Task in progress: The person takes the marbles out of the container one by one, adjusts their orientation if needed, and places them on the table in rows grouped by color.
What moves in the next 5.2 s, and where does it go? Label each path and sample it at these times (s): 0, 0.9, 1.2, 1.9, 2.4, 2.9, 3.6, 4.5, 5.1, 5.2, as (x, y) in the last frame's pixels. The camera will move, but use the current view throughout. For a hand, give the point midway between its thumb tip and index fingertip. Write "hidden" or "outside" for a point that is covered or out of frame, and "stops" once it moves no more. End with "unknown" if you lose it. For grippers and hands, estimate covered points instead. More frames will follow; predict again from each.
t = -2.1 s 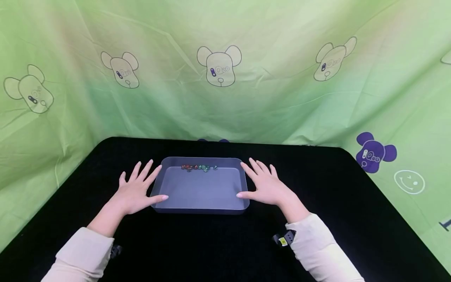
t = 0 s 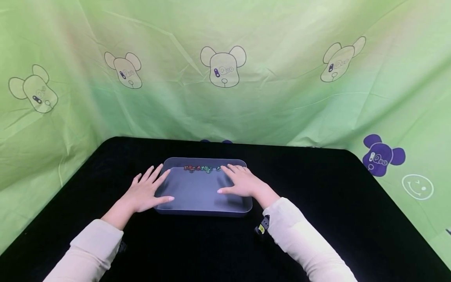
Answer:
right hand: (231, 178) (230, 174) (231, 173) (231, 169) (233, 170) (234, 169) (233, 167) (229, 169) stops

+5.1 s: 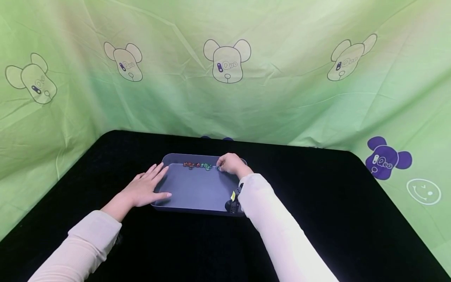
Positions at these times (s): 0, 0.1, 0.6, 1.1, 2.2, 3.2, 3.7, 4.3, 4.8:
dark green glass marble: (218, 166) (218, 166) (219, 167) (219, 166) (227, 160) (249, 161) (255, 165) (259, 170) (260, 172)
right hand: (231, 167) (231, 168) (232, 171) (232, 169) (238, 160) (261, 161) (267, 165) (271, 170) (271, 173)

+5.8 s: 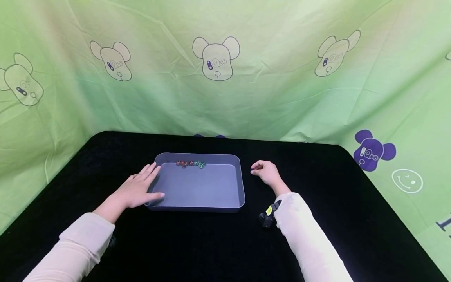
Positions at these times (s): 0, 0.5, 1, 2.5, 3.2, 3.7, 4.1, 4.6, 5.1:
right hand: (262, 170) (263, 171) (267, 170) (242, 166) (233, 165) (229, 164) (224, 163) (222, 163) (220, 164)

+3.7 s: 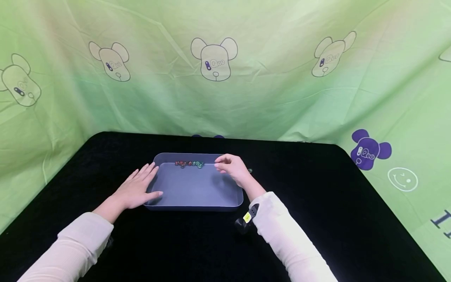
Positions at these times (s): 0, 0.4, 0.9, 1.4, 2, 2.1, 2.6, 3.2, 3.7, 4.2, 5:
right hand: (227, 164) (223, 163) (220, 163) (218, 164) (215, 165) stops

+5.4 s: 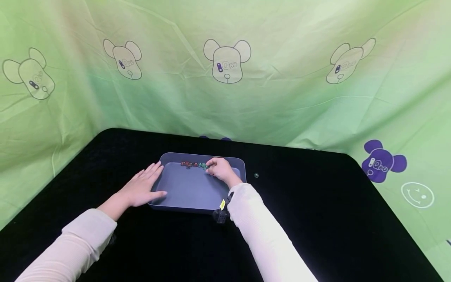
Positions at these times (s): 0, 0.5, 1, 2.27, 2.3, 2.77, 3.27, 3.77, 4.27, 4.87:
light green glass marble: (206, 168) (206, 168) (206, 168) (207, 170) (207, 170) (208, 169) (206, 170) (208, 171) (218, 172) (227, 172)
right hand: (218, 169) (217, 168) (217, 169) (217, 171) (217, 171) (219, 170) (217, 170) (221, 170) (229, 170) (238, 171)

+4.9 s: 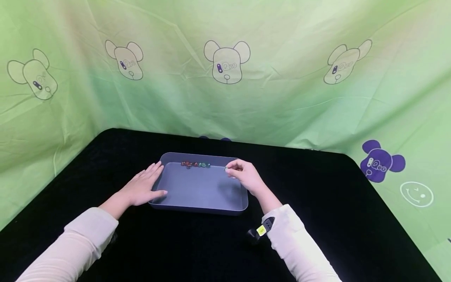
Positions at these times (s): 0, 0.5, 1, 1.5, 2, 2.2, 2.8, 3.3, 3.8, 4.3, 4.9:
light green glass marble: (226, 169) (235, 169) (246, 170) (254, 172) (262, 174) (264, 173) (268, 175) stops
right hand: (238, 170) (247, 170) (258, 170) (267, 171) (273, 173) (276, 173) (281, 174) stops

